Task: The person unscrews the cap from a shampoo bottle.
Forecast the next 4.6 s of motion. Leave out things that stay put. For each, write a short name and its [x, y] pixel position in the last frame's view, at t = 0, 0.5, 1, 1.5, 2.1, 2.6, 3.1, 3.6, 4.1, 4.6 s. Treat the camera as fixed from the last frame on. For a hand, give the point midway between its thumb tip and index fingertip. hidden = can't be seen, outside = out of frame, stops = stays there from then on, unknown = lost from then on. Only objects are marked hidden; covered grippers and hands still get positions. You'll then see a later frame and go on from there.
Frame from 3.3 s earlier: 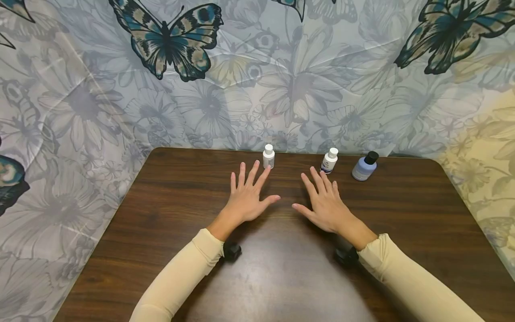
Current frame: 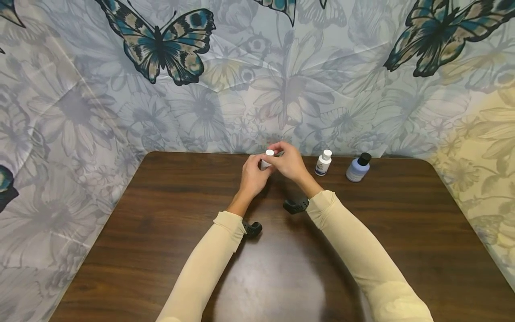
small white bottle with grey label: [266, 163] [274, 166] [281, 171] [284, 172] [285, 174] [282, 175] stops
white screw cap: [270, 153] [277, 157] [285, 160] [290, 160] [290, 164] [288, 164] stops
left hand: [280, 161] [286, 167] [293, 172] stops
right hand: [273, 153] [280, 158] [289, 160] [294, 159] [292, 164] [289, 164] [288, 162] [291, 163] stops

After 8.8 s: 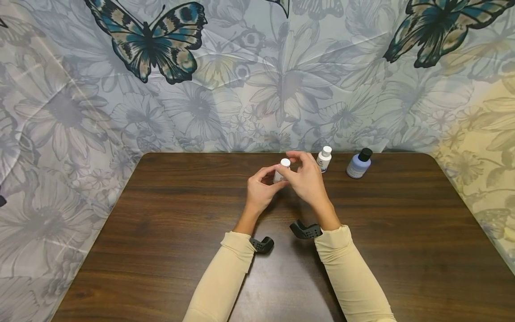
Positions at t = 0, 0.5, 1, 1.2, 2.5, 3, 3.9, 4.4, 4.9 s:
small white bottle with grey label: [280, 174] [280, 175] [282, 175] [282, 175] [282, 176] [282, 174] [258, 162] [251, 165] [250, 169]
white screw cap: [286, 162] [285, 163] [287, 164] [287, 164] [290, 165] [291, 160] [290, 164] [279, 174] [275, 184]
left hand: [291, 174] [292, 174] [293, 176] [293, 176] [293, 176] [292, 175] [268, 162] [261, 165] [259, 169]
right hand: [288, 161] [289, 162] [290, 163] [290, 165] [291, 165] [293, 158] [295, 161] [285, 175] [281, 184]

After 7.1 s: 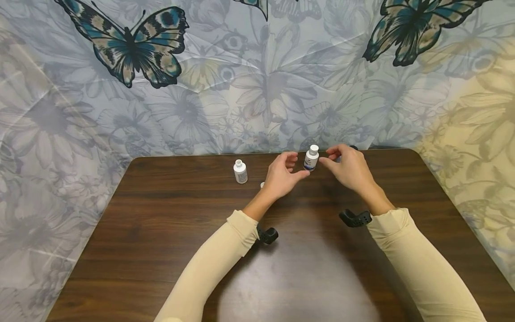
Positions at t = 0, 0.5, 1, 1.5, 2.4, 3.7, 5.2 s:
white capped bottle with blue label: [311, 158] [312, 156] [311, 155] [312, 154] [293, 165] [288, 173] [283, 173]
left hand: [310, 163] [320, 156] [322, 156] [322, 157] [306, 167] [303, 176] [297, 177]
right hand: [332, 156] [324, 147] [320, 148] [322, 148] [299, 158] [292, 166] [289, 166]

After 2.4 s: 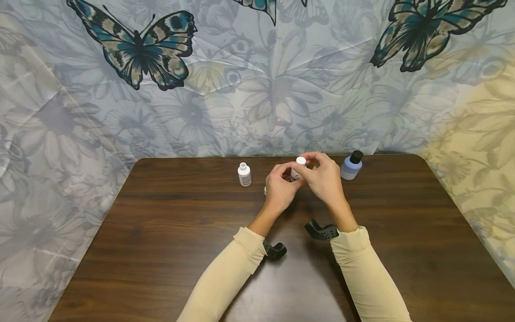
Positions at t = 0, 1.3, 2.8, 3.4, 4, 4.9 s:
white capped bottle with blue label: [298, 169] [292, 176] [287, 176] stops
left hand: [310, 171] [308, 180] [301, 181] stops
right hand: [304, 162] [297, 170] stops

